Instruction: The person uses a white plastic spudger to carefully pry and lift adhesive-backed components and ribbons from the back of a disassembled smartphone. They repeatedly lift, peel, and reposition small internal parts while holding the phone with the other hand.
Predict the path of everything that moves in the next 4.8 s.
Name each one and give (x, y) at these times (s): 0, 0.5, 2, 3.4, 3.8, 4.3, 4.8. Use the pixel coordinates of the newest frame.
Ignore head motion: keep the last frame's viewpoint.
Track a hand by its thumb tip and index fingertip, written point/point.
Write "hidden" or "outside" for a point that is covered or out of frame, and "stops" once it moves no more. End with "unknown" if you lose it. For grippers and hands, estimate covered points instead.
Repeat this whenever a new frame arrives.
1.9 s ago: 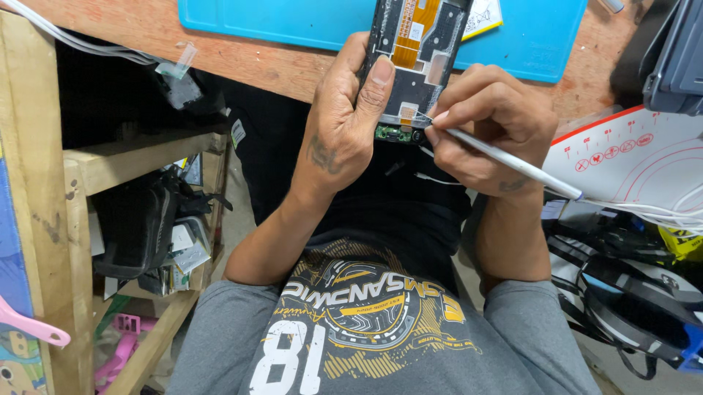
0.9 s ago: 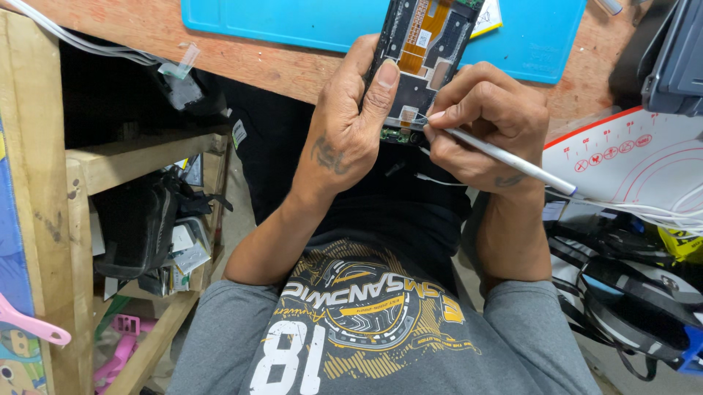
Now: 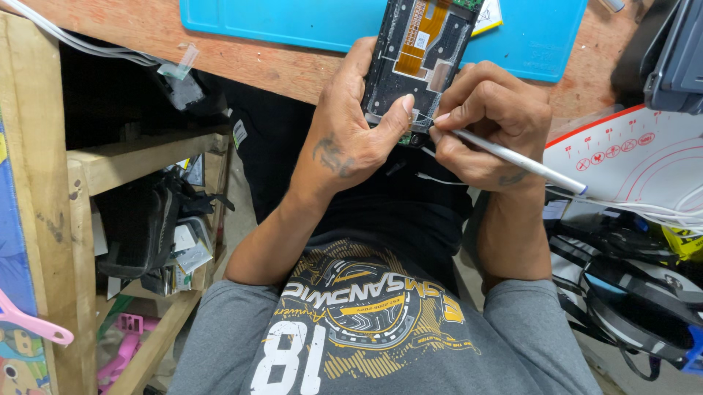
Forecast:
white pen-shaped pry tool: (504, 154) (508, 155) (522, 147) (477, 126) (478, 117) (477, 106) (504, 119)
left hand: (413, 103)/(403, 54) (411, 102)/(404, 50) (408, 97)/(402, 45) (417, 86)/(404, 54) (389, 69)/(394, 35) (399, 71)/(410, 45) (395, 76)/(398, 53)
right hand: (439, 127)/(459, 125) (441, 128)/(458, 126) (450, 119)/(469, 110) (411, 103)/(431, 74) (417, 95)/(434, 82) (410, 94)/(435, 67) (448, 92)/(465, 75)

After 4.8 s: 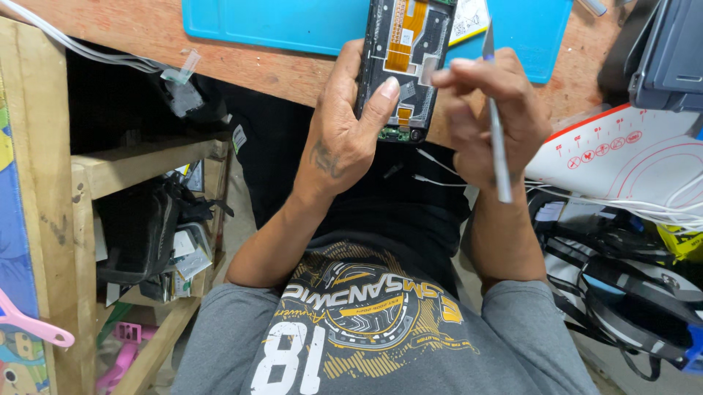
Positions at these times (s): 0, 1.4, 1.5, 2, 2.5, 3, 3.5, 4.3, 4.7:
disassembled black smartphone: (408, 54) (403, 51) (406, 53) (404, 51) (403, 50) (401, 48) (398, 47) (391, 41) (393, 42)
white pen-shaped pry tool: (495, 118) (478, 137) (482, 136) (479, 144) (477, 143) (476, 145) (473, 150) (448, 155) (453, 157)
small clear square of adhesive film: (408, 90) (402, 87) (404, 90) (403, 89) (404, 87) (402, 86) (402, 83) (400, 75) (401, 77)
left hand: (389, 79)/(392, 57) (382, 74)/(390, 56) (381, 77)/(391, 54) (380, 75)/(387, 58) (379, 75)/(387, 58) (380, 80)/(386, 52) (381, 79)/(382, 50) (393, 84)/(379, 42) (398, 83)/(385, 47)
right hand: (441, 93)/(456, 76) (423, 117)/(442, 109) (425, 114)/(446, 105) (423, 121)/(439, 113) (422, 119)/(438, 109) (421, 120)/(437, 114) (419, 115)/(436, 115) (409, 115)/(424, 117) (409, 109)/(420, 100)

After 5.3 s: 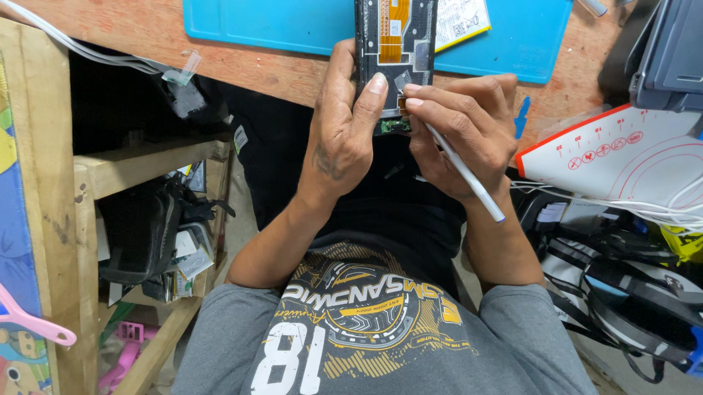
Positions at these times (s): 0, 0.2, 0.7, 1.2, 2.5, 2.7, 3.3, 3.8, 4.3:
disassembled black smartphone: (395, 46) (396, 46) (396, 48) (398, 48) (399, 48) (396, 43) (401, 43) (405, 32) (409, 43)
white pen-shaped pry tool: (454, 159) (459, 158) (454, 157) (460, 157) (505, 135) (547, 134) (562, 142) (621, 130) outside
small clear square of adhesive film: (402, 81) (402, 81) (402, 82) (404, 83) (466, 54) (531, 48) (530, 68) (536, 60) (536, 60)
left hand: (377, 77)/(383, 57) (375, 79)/(382, 56) (376, 81)/(384, 56) (378, 80)/(385, 54) (380, 84)/(387, 59) (376, 86)/(384, 53) (381, 85)/(391, 49) (384, 91)/(397, 55) (384, 105)/(398, 63)
right hand: (406, 109)/(412, 102) (407, 108)/(414, 101) (409, 113)/(416, 106) (408, 105)/(414, 103) (467, 85)/(477, 73) (519, 78)/(532, 65) (535, 103)/(533, 102) (595, 88)/(582, 86) outside

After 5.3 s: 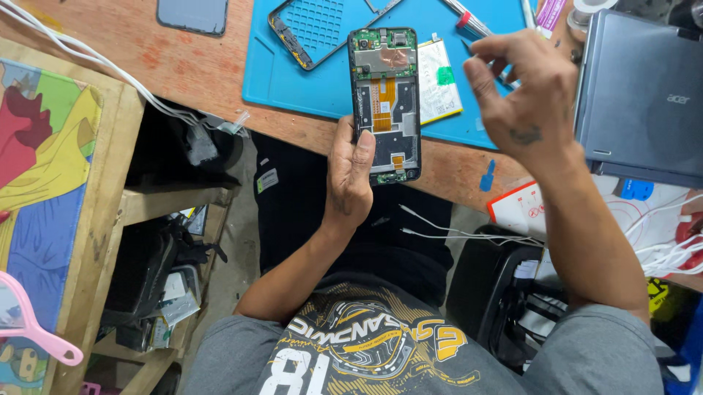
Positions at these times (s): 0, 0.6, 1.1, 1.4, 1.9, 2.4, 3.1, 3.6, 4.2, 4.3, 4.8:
disassembled black smartphone: (386, 105) (403, 89) (408, 84) (413, 94) (408, 96) (403, 99) (412, 103) (412, 105) (415, 105) (417, 104) (421, 108)
left hand: (369, 135)/(382, 123) (383, 121)/(393, 107) (364, 108)/(397, 85) (382, 119)/(407, 83) (384, 121)/(401, 78) (379, 126)/(400, 75) (374, 118)/(415, 109) (382, 126)/(414, 91) (392, 125)/(409, 81) (397, 126)/(410, 81) (397, 128)/(418, 89)
right hand: (479, 66)/(483, 58) (438, 99)/(447, 71) (438, 104)/(450, 79) (431, 107)/(444, 86) (428, 101)/(447, 82) (420, 105)/(437, 91) (428, 105)/(444, 92) (429, 99)/(440, 82) (428, 95)/(431, 79) (426, 98)/(429, 80) (429, 97)/(445, 83)

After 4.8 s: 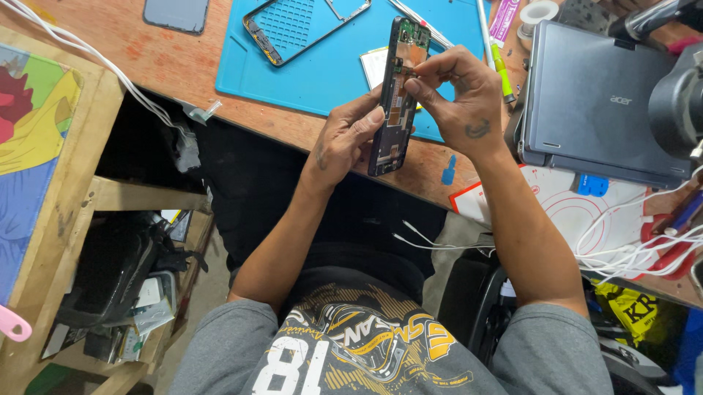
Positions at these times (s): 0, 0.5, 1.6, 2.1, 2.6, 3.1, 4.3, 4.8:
left hand: (377, 112)/(396, 82) (375, 113)/(396, 87) (365, 103)/(397, 88) (380, 112)/(393, 78) (385, 119)/(397, 86) (370, 102)/(398, 81) stops
right hand: (405, 83)/(419, 71) (405, 88)/(422, 78) (403, 84)/(410, 71) (402, 84)/(404, 67) (408, 92)/(422, 83) (403, 91)/(419, 85) (397, 94)/(412, 87) (399, 94)/(413, 89)

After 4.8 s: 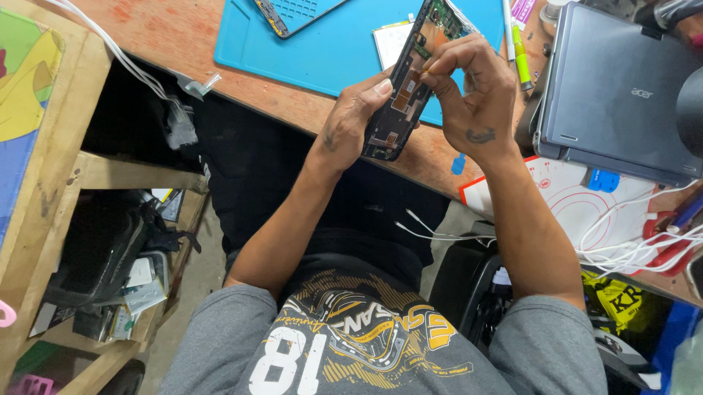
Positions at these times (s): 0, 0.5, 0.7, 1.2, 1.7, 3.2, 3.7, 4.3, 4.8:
left hand: (381, 84)/(413, 60) (377, 79)/(415, 78) (375, 78)/(413, 78) (383, 92)/(411, 59) (382, 96)/(409, 62) stops
right hand: (419, 75)/(435, 70) (423, 76)/(436, 70) (420, 74)/(434, 55) (423, 76)/(437, 56) (424, 82)/(441, 61) (414, 81)/(427, 77) stops

